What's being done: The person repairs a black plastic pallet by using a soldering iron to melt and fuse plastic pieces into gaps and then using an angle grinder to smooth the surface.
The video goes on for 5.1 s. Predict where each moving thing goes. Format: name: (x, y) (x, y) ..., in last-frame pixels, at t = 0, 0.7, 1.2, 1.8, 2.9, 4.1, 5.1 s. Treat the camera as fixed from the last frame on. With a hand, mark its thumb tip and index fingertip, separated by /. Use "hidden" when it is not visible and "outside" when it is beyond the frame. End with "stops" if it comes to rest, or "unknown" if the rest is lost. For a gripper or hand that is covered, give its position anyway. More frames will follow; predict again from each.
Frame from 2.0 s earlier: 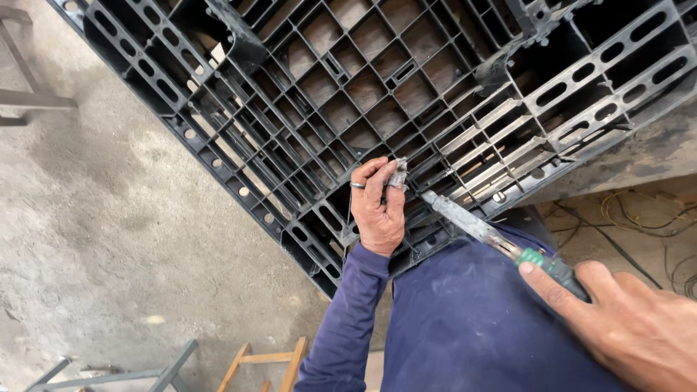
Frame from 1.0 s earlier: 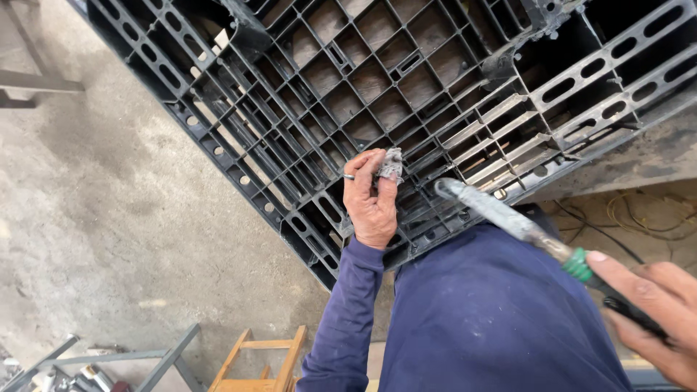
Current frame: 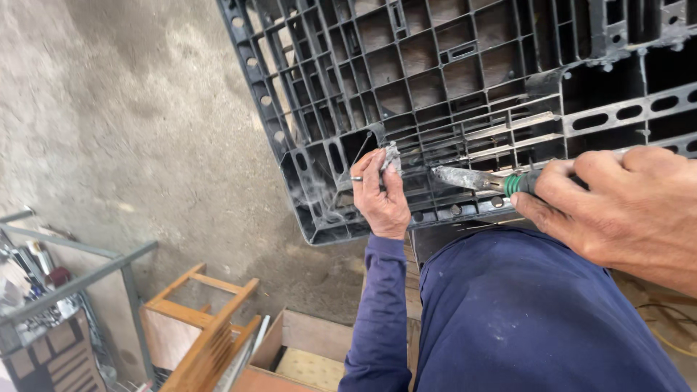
green-handled soldering iron: (505, 184) (500, 184) (570, 198) (533, 247) (489, 261) (552, 244) (523, 261)
small crumpled grey rag: (391, 159) (389, 159) (389, 160) (385, 161) (380, 154) (411, 144) (398, 159)
left hand: (389, 166)/(383, 152) (390, 167)/(384, 152) (389, 167)/(381, 153) (383, 168)/(378, 152) (378, 162)/(377, 145) (431, 169)/(424, 153) (405, 172)/(397, 160)
right hand: (573, 211)/(516, 187) (564, 220)/(505, 199) (610, 248)/(582, 189) (569, 271)/(552, 249) (514, 299)/(510, 266) (572, 298)/(562, 254) (541, 313)/(536, 270)

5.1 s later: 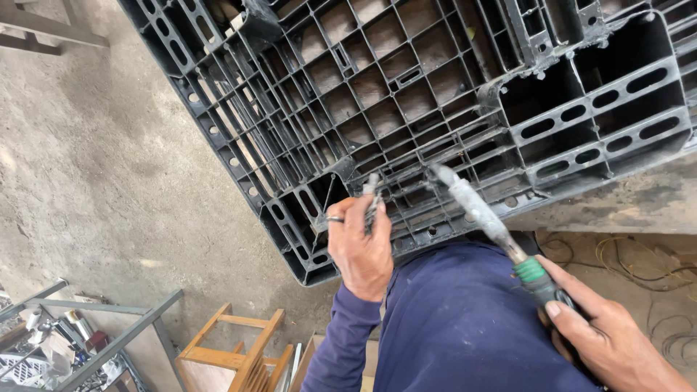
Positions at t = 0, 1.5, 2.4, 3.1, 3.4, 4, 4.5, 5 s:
green-handled soldering iron: (523, 262) (615, 282) (543, 227) (509, 204) (474, 176) (395, 161) (390, 160) (400, 162)
small crumpled grey rag: (372, 196) (359, 138) (369, 134) (366, 132) (365, 128) (359, 122) stops
left hand: (381, 207)/(371, 197) (367, 153)/(358, 145) (376, 142)/(365, 135) (375, 140)/(363, 134) (373, 137)/(360, 130) (367, 132)/(353, 124) stops
right hand: (551, 312)/(539, 269) (612, 340)/(605, 289) (609, 255)/(551, 212) (559, 213)/(511, 191) (526, 196)/(493, 179) (460, 156)/(427, 134) (442, 174)/(404, 139) (452, 169)/(418, 141)

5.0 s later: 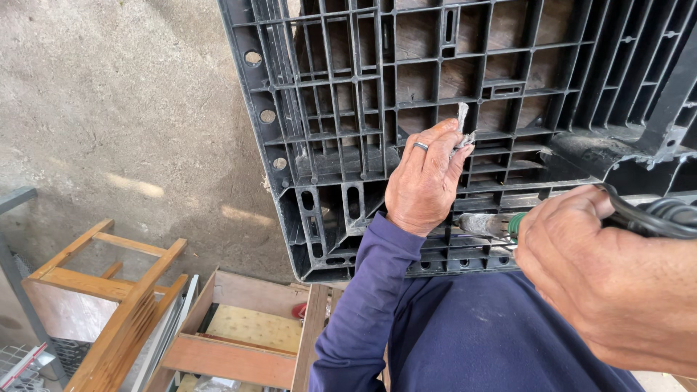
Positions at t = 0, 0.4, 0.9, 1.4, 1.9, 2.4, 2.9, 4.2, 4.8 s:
green-handled soldering iron: (509, 225) (514, 221) (615, 229) (622, 220) (609, 210) (604, 207) (622, 214) (613, 224) (624, 226)
small crumpled grey rag: (465, 133) (469, 130) (473, 125) (476, 120) stops
left hand: (468, 148)/(458, 134) (472, 145)/(462, 131) (477, 140)/(466, 127) (480, 135)/(468, 121) stops
right hand: (584, 276)/(559, 224) (576, 262)/(568, 203) (655, 267)/(667, 238) outside/(658, 230) (685, 241)/(626, 210) (686, 277)/(615, 209) outside/(683, 221) outside/(627, 235) outside/(676, 242)

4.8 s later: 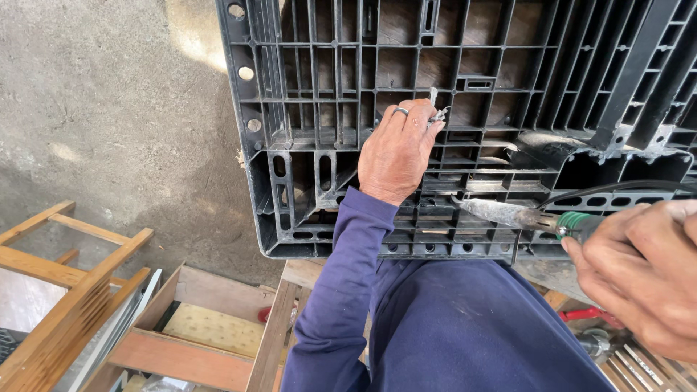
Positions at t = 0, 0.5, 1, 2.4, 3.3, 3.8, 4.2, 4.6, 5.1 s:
green-handled soldering iron: (558, 223) (560, 218) (525, 203) (519, 329) (484, 365) (547, 385) outside outside (619, 341)
small crumpled grey rag: (438, 111) (436, 109) (435, 107) (435, 263) (442, 258) (492, 231) (514, 248) (510, 257) (603, 333)
left hand: (440, 126)/(431, 111) (439, 122)/(430, 109) (439, 122)/(429, 107) (425, 279)/(434, 258) (435, 272)/(449, 263) (468, 263)/(473, 262) (491, 277)/(495, 271) (496, 274)/(505, 266) (591, 342)/(604, 320)
right hand: (633, 257)/(597, 238) (638, 247)/(584, 223) (574, 246)/(543, 195) (532, 381)/(528, 336) outside/(476, 378) outside/(534, 389) outside outside (614, 388)/(610, 348)

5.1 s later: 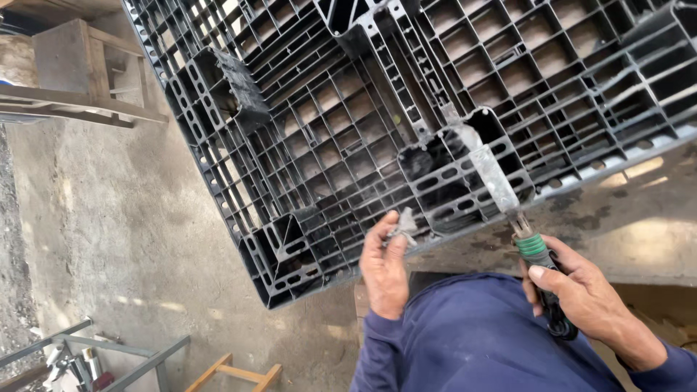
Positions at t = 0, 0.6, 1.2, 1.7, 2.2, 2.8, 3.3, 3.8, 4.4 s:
green-handled soldering iron: (526, 236) (456, 185) (468, 195) (456, 143) outside outside outside outside outside
small crumpled grey rag: (403, 226) (399, 188) (403, 197) (379, 203) (518, 214) (651, 161) (650, 147) (658, 122) (668, 89)
left hand: (400, 236)/(394, 219) (377, 145)/(376, 141) (367, 139)/(369, 139) (366, 139)/(368, 138) (655, 192)/(636, 152) outside outside outside outside
right hand: (537, 275)/(524, 246) (501, 244)/(494, 218) (511, 250)/(506, 229) (476, 226)/(470, 200) outside outside outside outside outside

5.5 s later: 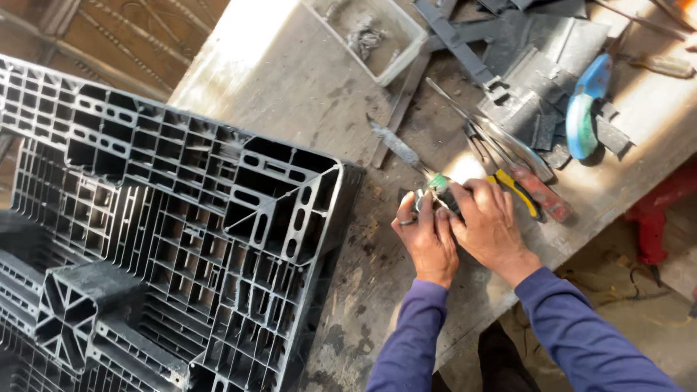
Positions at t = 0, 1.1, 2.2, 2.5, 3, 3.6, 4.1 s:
green-handled soldering iron: (433, 179) hidden (450, 95) (450, 95) hidden hidden hidden
small crumpled grey rag: (419, 203) hidden (446, 125) (446, 125) hidden hidden hidden
left hand: (444, 209)/(429, 191) outside outside outside outside outside outside
right hand: (451, 215)/(452, 185) outside outside outside outside outside outside

